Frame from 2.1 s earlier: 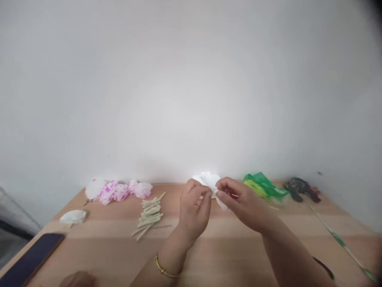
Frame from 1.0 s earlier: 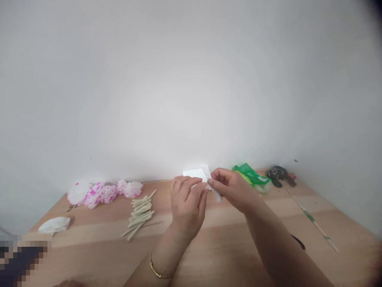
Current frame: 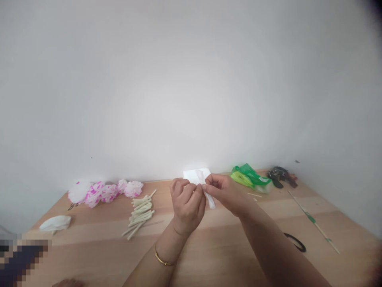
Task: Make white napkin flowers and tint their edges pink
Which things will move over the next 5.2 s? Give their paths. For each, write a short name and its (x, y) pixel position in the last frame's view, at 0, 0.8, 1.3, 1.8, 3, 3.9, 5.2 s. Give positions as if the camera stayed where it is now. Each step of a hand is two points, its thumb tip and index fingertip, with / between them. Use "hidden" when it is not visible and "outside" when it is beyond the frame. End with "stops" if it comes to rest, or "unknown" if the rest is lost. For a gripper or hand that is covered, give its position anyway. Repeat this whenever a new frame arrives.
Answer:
white pleated napkin flower: (205, 187) (205, 189) (203, 192) (201, 182) (207, 195) (208, 198) (208, 189)
left hand: (201, 193)/(205, 195) (203, 194)/(204, 202) (202, 191)/(202, 195) (201, 188)/(205, 189) (206, 197)/(211, 199) (204, 201)/(198, 209) (201, 190)/(205, 197)
right hand: (202, 185)/(209, 191) (205, 188)/(212, 192) (211, 189)/(204, 186) (207, 191)/(207, 188) (203, 206)/(202, 192) (202, 206)/(203, 198) (210, 188)/(210, 192)

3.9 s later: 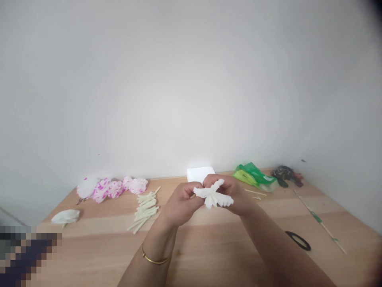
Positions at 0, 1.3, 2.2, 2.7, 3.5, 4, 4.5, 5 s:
white pleated napkin flower: (213, 195) (212, 186) (213, 190) (213, 192) (207, 191) (207, 181) (204, 183) (207, 185)
left hand: (209, 197)/(203, 205) (206, 187)/(210, 193) (207, 190)/(219, 189) (213, 194)/(213, 201) (214, 186)/(215, 186) (207, 182)/(208, 180) (205, 181)/(201, 179) (206, 184)/(202, 182)
right hand: (207, 202)/(208, 194) (215, 184)/(214, 189) (219, 187)/(207, 186) (216, 190)/(211, 180) (211, 186)/(211, 189) (210, 178)/(213, 182) (219, 179)/(213, 180) (221, 183)/(220, 189)

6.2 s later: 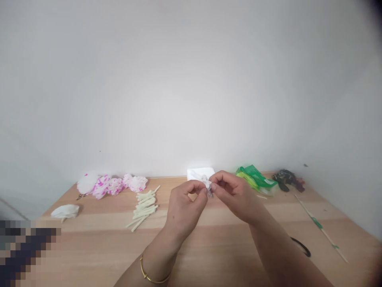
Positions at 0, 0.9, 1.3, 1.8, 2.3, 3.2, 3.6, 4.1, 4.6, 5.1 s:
white pleated napkin flower: (207, 187) (208, 185) (207, 184) (207, 181) (213, 180) (209, 184) (210, 179) (209, 180) (205, 184) (206, 184)
left hand: (204, 190)/(209, 194) (205, 182)/(204, 186) (203, 183)/(200, 184) (206, 180)/(201, 179) (210, 188)/(206, 183) (204, 182)/(206, 184) (218, 189)/(214, 187) (209, 189)/(206, 190) (204, 182)/(203, 184) (201, 180)/(200, 184)
right hand: (212, 186)/(211, 189) (216, 183)/(219, 186) (214, 178)/(218, 180) (213, 178)/(214, 182) (219, 174)/(219, 175) (214, 176)/(212, 181) (218, 173)/(216, 178) (217, 175)/(216, 181) (210, 179)/(212, 183) (213, 179)/(214, 176)

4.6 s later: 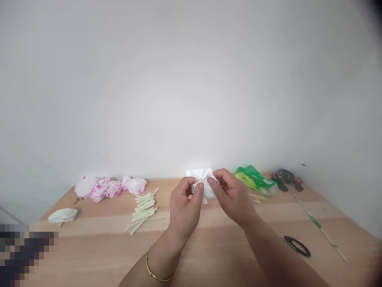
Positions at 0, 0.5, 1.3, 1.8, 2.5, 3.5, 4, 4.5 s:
white pleated napkin flower: (205, 185) (205, 185) (208, 189) (205, 187) (204, 177) (206, 176) (207, 176) (205, 185)
left hand: (203, 183)/(202, 185) (200, 182)/(200, 185) (199, 185)/(201, 188) (203, 187)/(204, 194) (196, 179)/(197, 185) (210, 187)/(208, 189) (205, 187)/(206, 192) (199, 181)/(200, 192)
right hand: (210, 180)/(211, 184) (212, 180)/(213, 177) (213, 180)/(215, 186) (212, 182)/(214, 187) (215, 175)/(216, 179) (212, 178)/(214, 173) (211, 179)/(212, 173) (211, 180)/(209, 181)

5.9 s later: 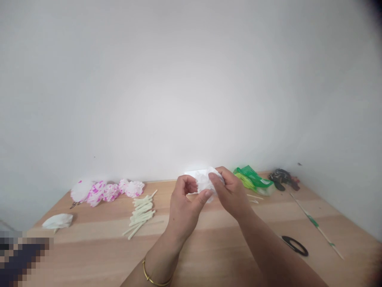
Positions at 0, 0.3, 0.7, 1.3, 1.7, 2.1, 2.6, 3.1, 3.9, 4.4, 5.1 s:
white pleated napkin flower: (207, 182) (203, 187) (208, 181) (200, 176) (199, 178) (198, 179) (200, 179) (198, 175) (198, 181) (199, 179) (203, 177)
left hand: (209, 189)/(198, 184) (200, 182)/(200, 188) (211, 194)/(201, 179) (201, 190)/(205, 189) (197, 187)/(199, 185) (199, 187)/(202, 192) (192, 184)/(190, 189) (200, 183)/(199, 185) (187, 183)/(189, 180) (192, 180)/(192, 181) (203, 186)/(201, 192)
right hand: (211, 175)/(210, 181) (207, 179)/(206, 186) (214, 170)/(213, 181) (204, 181)/(204, 177) (203, 185)/(206, 189) (204, 186)/(206, 191) (210, 176)/(211, 182) (204, 181)/(205, 184) (203, 183)/(201, 185) (201, 183)/(203, 177) (208, 178)/(208, 180)

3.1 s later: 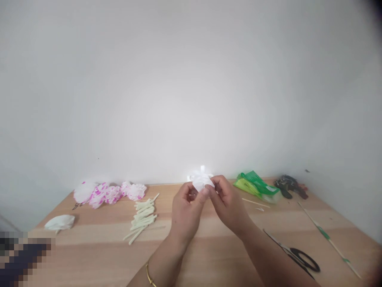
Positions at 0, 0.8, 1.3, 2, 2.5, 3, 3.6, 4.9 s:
white pleated napkin flower: (202, 179) (201, 186) (202, 184) (206, 182) (201, 189) (206, 190) (203, 178) (203, 183)
left hand: (203, 188)/(203, 190) (190, 187)/(192, 185) (195, 185)/(195, 186) (206, 192)/(204, 198) (192, 184)/(195, 197) (199, 185)/(202, 196) (202, 189)/(203, 192) (203, 193)/(206, 199)
right hand: (208, 186)/(209, 190) (206, 189)/(204, 190) (205, 188)/(206, 182) (211, 184)/(212, 185) (210, 188)/(207, 190) (212, 181)/(212, 191) (209, 191)/(208, 191) (210, 192)/(210, 199)

